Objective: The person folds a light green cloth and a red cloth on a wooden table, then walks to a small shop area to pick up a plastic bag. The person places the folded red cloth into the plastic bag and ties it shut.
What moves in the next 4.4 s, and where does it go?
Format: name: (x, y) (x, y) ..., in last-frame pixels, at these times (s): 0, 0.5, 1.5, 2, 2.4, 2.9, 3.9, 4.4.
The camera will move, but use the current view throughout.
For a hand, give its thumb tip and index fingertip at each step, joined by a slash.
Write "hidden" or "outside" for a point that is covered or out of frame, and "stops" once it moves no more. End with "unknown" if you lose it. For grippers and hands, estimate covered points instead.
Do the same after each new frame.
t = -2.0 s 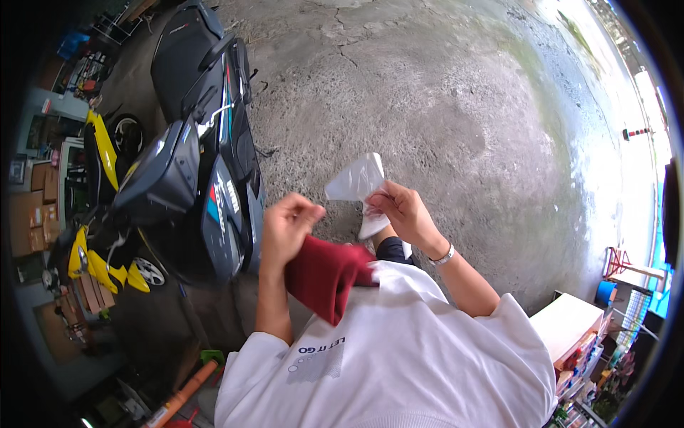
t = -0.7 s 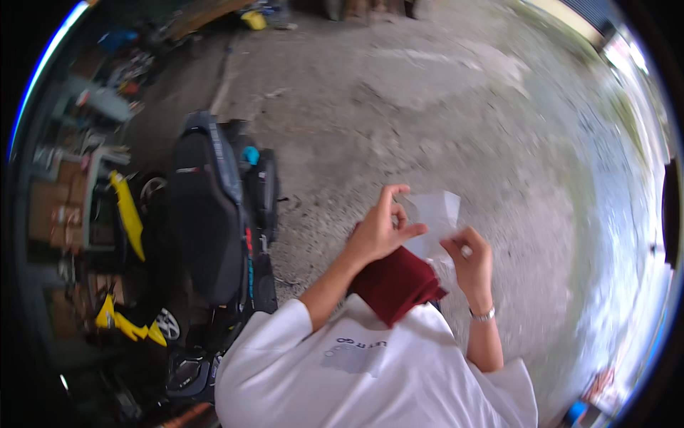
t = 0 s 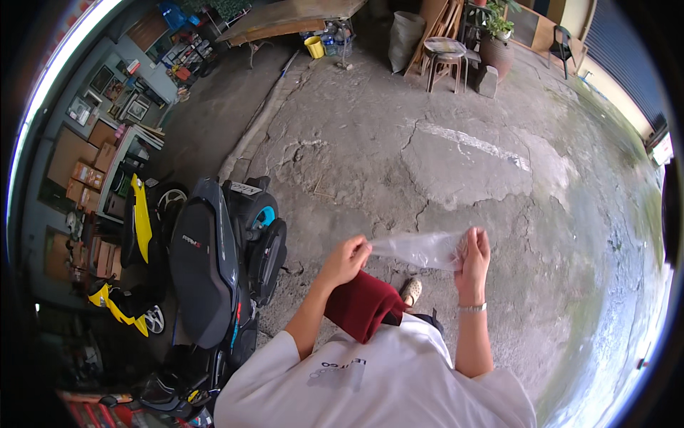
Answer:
folded red cloth: (363, 305) (352, 214) (325, 91) (315, 45) (301, 37) (292, 25) (301, 19) (311, 19)
clear plastic bag: (419, 250) (380, 109) (324, 58) (301, 29) (290, 21) (290, 11) (300, 18) (311, 19)
left hand: (373, 248)/(367, 257) (352, 161)/(361, 173) (309, 81)/(320, 87) (310, 41)/(315, 43) (291, 33)/(293, 38) (283, 22)/(288, 24) (295, 26)/(298, 29) (307, 30)/(307, 34)
right hand: (469, 229)/(466, 234) (365, 128)/(364, 122) (335, 55)/(336, 56) (296, 25)/(302, 25) (299, 13)/(300, 11) (302, 4)/(306, 3) (310, 9)/(315, 8) (309, 8)/(313, 8)

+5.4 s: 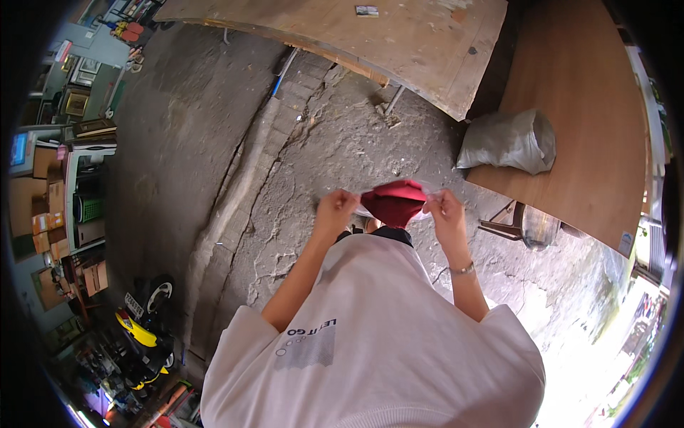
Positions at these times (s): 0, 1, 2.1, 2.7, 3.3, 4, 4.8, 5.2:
folded red cloth: (393, 203) (344, 200) (366, 229) (370, 219) (367, 189) (252, 100) (256, 19) outside
clear plastic bag: (393, 201) (342, 197) (363, 218) (374, 213) (362, 180) (251, 95) (260, 18) outside
left hand: (359, 200)/(358, 205) (295, 220)/(295, 213) (356, 204)/(354, 206) (353, 190)/(350, 190) (343, 155)/(343, 166) (247, 103)/(240, 104) (252, 19)/(248, 15) outside
right hand: (428, 197)/(426, 206) (381, 183)/(378, 179) (367, 212)/(366, 199) (369, 191)/(365, 187) (370, 162)/(369, 154) (264, 90)/(259, 81) (268, 8)/(265, 6) outside

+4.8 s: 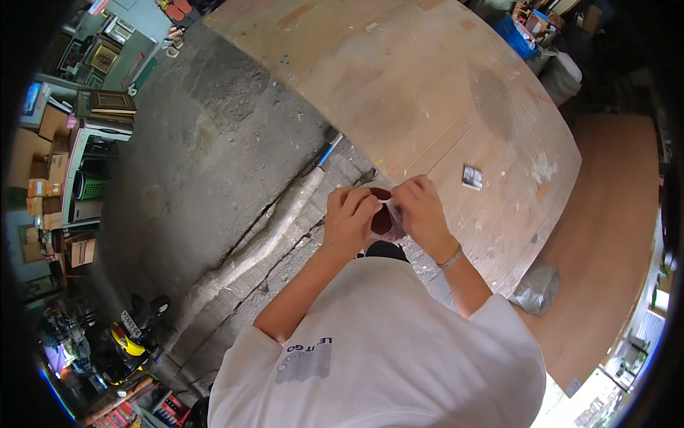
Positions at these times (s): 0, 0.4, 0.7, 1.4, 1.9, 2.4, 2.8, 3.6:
folded red cloth: (382, 214) (402, 119) (407, 111) (401, 109) (288, 127) (141, 180) (117, 210) (80, 211)
clear plastic bag: (387, 216) (405, 124) (408, 116) (402, 109) (288, 126) (140, 174) (117, 210) (79, 211)
left hand: (374, 205)/(372, 200) (383, 119)/(383, 130) (386, 106)/(386, 115) (405, 87)/(402, 82) (283, 107)/(281, 105) (144, 165)/(147, 160) (111, 198)/(114, 197) (78, 209)/(79, 209)
right hand: (399, 195)/(397, 193) (436, 119)/(431, 127) (436, 108)/(433, 118) (403, 95)/(400, 91) (268, 91)/(269, 93) (136, 160)/(131, 163) (110, 192)/(105, 195) (77, 205)/(74, 210)

